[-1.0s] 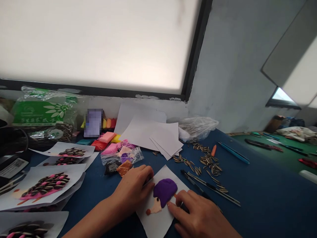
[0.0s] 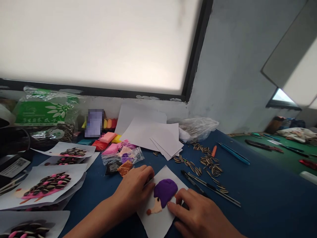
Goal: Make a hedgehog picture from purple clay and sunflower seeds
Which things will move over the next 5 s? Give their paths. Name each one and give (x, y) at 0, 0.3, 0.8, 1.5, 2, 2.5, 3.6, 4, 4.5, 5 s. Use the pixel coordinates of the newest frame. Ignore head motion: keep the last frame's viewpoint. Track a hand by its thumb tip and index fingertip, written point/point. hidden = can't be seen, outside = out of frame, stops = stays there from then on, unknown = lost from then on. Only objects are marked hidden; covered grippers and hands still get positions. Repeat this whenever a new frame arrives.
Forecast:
left hand: (150, 182)/(151, 183) (149, 182)/(151, 182) (150, 182)/(151, 182) (150, 181)/(151, 182) (150, 182)/(151, 183) (150, 182)/(151, 182) (150, 182)/(152, 182) (148, 179)/(152, 182) (144, 169)/(149, 172) (139, 166)/(143, 166)
right hand: (179, 218)/(169, 210) (178, 218)/(167, 210) (178, 217)/(169, 210) (181, 219)/(166, 209) (182, 219)/(167, 208) (181, 224)/(166, 209) (182, 222)/(168, 207) (190, 189)/(174, 174) (186, 184)/(180, 190) (180, 183)/(166, 176)

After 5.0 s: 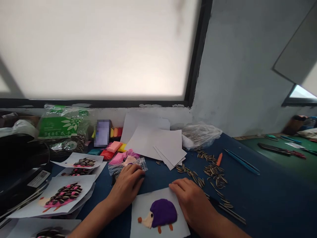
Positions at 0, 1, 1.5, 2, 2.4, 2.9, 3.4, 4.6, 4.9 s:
striped sunflower seed: hidden hidden hidden hidden (162, 192) (155, 203) hidden hidden hidden
left hand: (142, 176)/(146, 176) (148, 183)/(154, 175) (147, 183)/(154, 174) (147, 183)/(154, 174) (148, 179)/(152, 184) (149, 188)/(154, 190) stops
right hand: (182, 195)/(168, 187) (182, 176)/(188, 192) (160, 161)/(160, 165) (161, 165)/(159, 168) (166, 192)/(163, 195) (159, 203)/(155, 207) (157, 203)/(153, 210) stops

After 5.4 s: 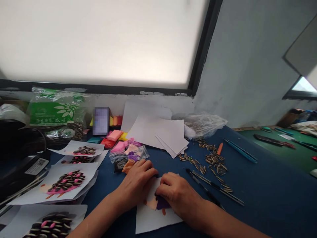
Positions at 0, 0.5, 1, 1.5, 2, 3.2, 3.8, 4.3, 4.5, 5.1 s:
stack of white paper sheets: (158, 134) (158, 134) (159, 135) (155, 127) (153, 129) stops
left hand: (154, 175)/(158, 179) (153, 175)/(159, 179) (151, 176)/(163, 174) stops
right hand: (159, 195)/(156, 198) (174, 171)/(167, 175) (174, 161)/(167, 159) (166, 148)/(161, 144) (172, 163)/(166, 165) (172, 170)/(169, 174) (164, 186)/(159, 192) (162, 189)/(158, 194) (161, 188)/(157, 193) (160, 191)/(158, 196)

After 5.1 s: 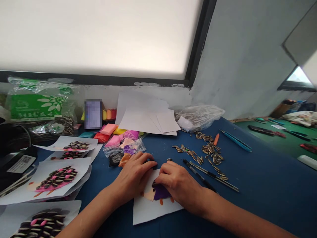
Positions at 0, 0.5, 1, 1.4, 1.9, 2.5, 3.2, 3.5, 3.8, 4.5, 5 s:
striped sunflower seed: hidden hidden hidden (170, 159) (160, 188) (156, 188) (157, 188) (157, 188) (158, 184) stops
right hand: (158, 181)/(156, 186) (172, 163)/(165, 165) (177, 156)/(174, 158) (171, 157)/(171, 160) (163, 188)/(161, 194) (160, 186)/(157, 191) (161, 184)/(159, 192) (161, 185)/(158, 190) (161, 185)/(160, 186) (180, 150)/(177, 151) (178, 155)/(176, 157)

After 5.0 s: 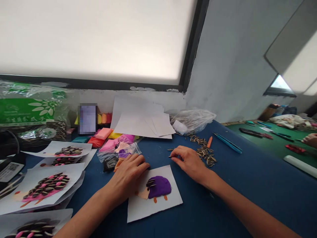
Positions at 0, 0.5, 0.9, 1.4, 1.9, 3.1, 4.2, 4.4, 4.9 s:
striped sunflower seed: (170, 157) (158, 175) (154, 175) (153, 176) stops
left hand: (146, 166)/(149, 169) (141, 174)/(154, 173) (137, 178)/(154, 176) (144, 173)/(156, 180) (150, 174)/(153, 182) (141, 166)/(148, 166) (140, 163)/(140, 167) (140, 159)/(138, 166) (139, 160)/(144, 161)
right hand: (173, 158)/(171, 159) (163, 173)/(157, 177) (158, 174)/(153, 178) (157, 174)/(154, 179) (158, 174)/(155, 180) (178, 150)/(174, 152) (184, 147)/(180, 148) (183, 149)/(180, 152) (179, 153)/(177, 155)

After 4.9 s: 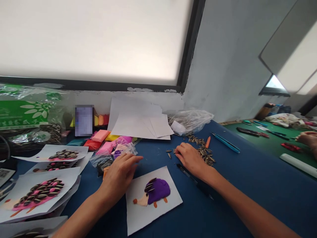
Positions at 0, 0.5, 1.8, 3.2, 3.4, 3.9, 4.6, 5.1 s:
striped sunflower seed: hidden hidden (168, 160) (154, 181) stops
left hand: (137, 163)/(142, 163) (140, 173)/(142, 179) (143, 171)/(145, 177) (143, 177)/(153, 185) (143, 177)/(154, 184) (144, 177)/(153, 186) (140, 178)/(147, 175) (141, 169)/(142, 179)
right hand: (177, 154)/(176, 156) (179, 151)/(174, 150) (171, 162)/(168, 164) (159, 179)/(155, 186) (160, 180)/(158, 187) (159, 181)/(159, 189) (167, 178)/(156, 179) (169, 176)/(157, 177)

